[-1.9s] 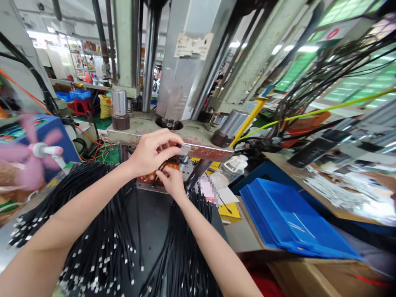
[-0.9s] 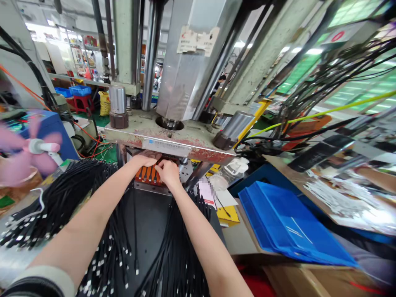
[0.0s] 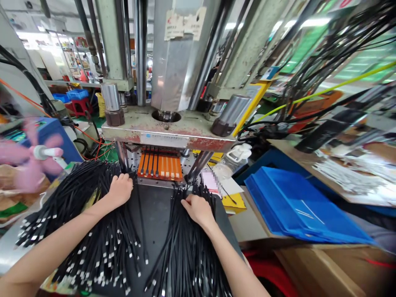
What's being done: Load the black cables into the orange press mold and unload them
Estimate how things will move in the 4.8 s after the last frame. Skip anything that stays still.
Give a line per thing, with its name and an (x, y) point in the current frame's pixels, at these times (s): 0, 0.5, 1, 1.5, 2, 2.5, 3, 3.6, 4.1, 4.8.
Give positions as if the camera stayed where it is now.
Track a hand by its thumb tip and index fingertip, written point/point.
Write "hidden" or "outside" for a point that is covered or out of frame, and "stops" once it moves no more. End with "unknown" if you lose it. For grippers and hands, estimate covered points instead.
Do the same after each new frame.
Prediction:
pair of black cables: hidden (167, 195) (169, 180) (163, 181) (170, 155) (170, 160) (166, 160) (165, 169) (164, 162) (164, 162)
left hand: (131, 186)/(129, 185) (150, 164)/(150, 168) (180, 156)/(181, 159) (187, 162)/(187, 161) (164, 177)/(167, 173) (169, 176)/(171, 164) (164, 191)/(171, 176) (170, 150)/(171, 149) (136, 184)/(131, 183) (175, 178)/(171, 183)
right hand: (185, 201)/(186, 205) (167, 195)/(163, 188) (164, 185)/(159, 185) (159, 197)/(155, 197) (166, 156)/(165, 160) (171, 158)/(170, 158) (168, 162)/(165, 160) (167, 161)/(170, 161) (181, 201)/(184, 207) (170, 182)/(174, 183)

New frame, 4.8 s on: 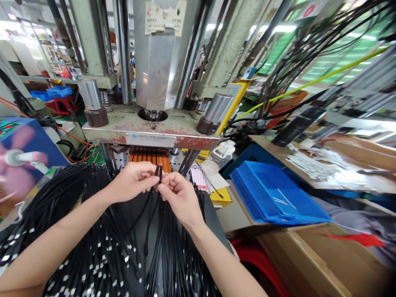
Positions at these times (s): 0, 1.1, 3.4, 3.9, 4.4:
pair of black cables: (153, 198) (167, 162) stops
left hand: (162, 180)/(159, 185) (161, 192)/(170, 178) outside outside unknown
right hand: (158, 184)/(162, 185) (165, 159)/(163, 162) unknown

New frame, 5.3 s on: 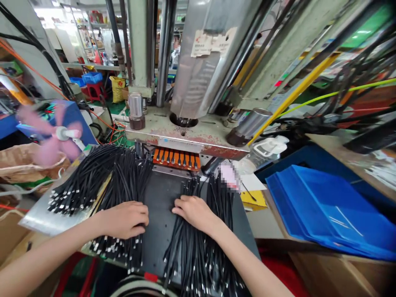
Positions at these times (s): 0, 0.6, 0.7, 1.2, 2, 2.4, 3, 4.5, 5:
pair of black cables: hidden hidden hidden (171, 210) (140, 203) (147, 205) (144, 201) hidden hidden
left hand: (143, 227)/(143, 227) (149, 171)/(148, 173) (151, 172)/(150, 174) (181, 175)/(183, 178) (115, 171)/(116, 172) (128, 167)/(127, 171) (119, 164)/(114, 158) unknown
right hand: (174, 209)/(177, 208) (201, 199)/(200, 194) (202, 196)/(198, 197) (175, 186)/(172, 197) (185, 199)/(183, 203) (212, 190)/(212, 193) (231, 182)/(230, 184) unknown

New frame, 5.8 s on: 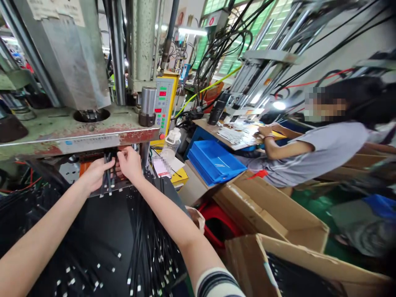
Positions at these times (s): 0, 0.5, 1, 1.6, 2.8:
bunch of molded black cables: (109, 172) (27, 201) outside hidden hidden
pair of black cables: hidden (100, 246) (100, 246) (92, 258) (85, 211)
right hand: (116, 153)/(115, 152) (187, 179)/(185, 184) (138, 212)/(136, 209) (85, 250)/(89, 253) (88, 226)/(94, 233)

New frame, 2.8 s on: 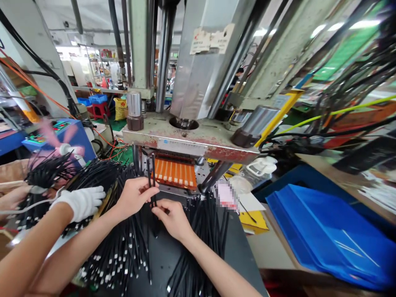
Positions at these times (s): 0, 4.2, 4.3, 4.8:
pair of black cables: hidden (133, 191) (135, 187) (192, 196)
left hand: (157, 189)/(157, 189) (133, 165)/(134, 171) (140, 166)/(143, 166) (198, 175)/(193, 183)

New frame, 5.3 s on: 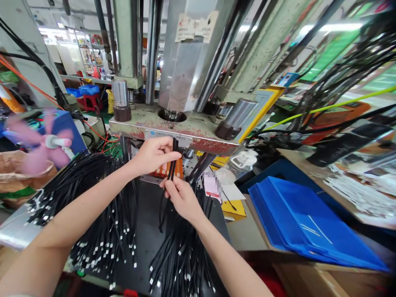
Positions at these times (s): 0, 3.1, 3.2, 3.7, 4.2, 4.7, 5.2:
pair of black cables: (169, 180) (156, 165) (156, 165) (156, 165) (156, 165) hidden hidden
pair of black cables: hidden hidden hidden hidden (135, 202) (181, 191) (169, 169)
left hand: (185, 158)/(172, 158) (114, 150)/(111, 156) (115, 163)/(109, 169) (114, 180)/(113, 186) (132, 172)/(129, 177) (186, 176)/(184, 182) (187, 148)/(178, 152)
right hand: (167, 178)/(162, 186) (180, 204)/(188, 213) (179, 204)/(187, 212) (192, 207)/(198, 215) (190, 200)/(189, 202) (183, 189)/(174, 191) (161, 188)/(159, 191)

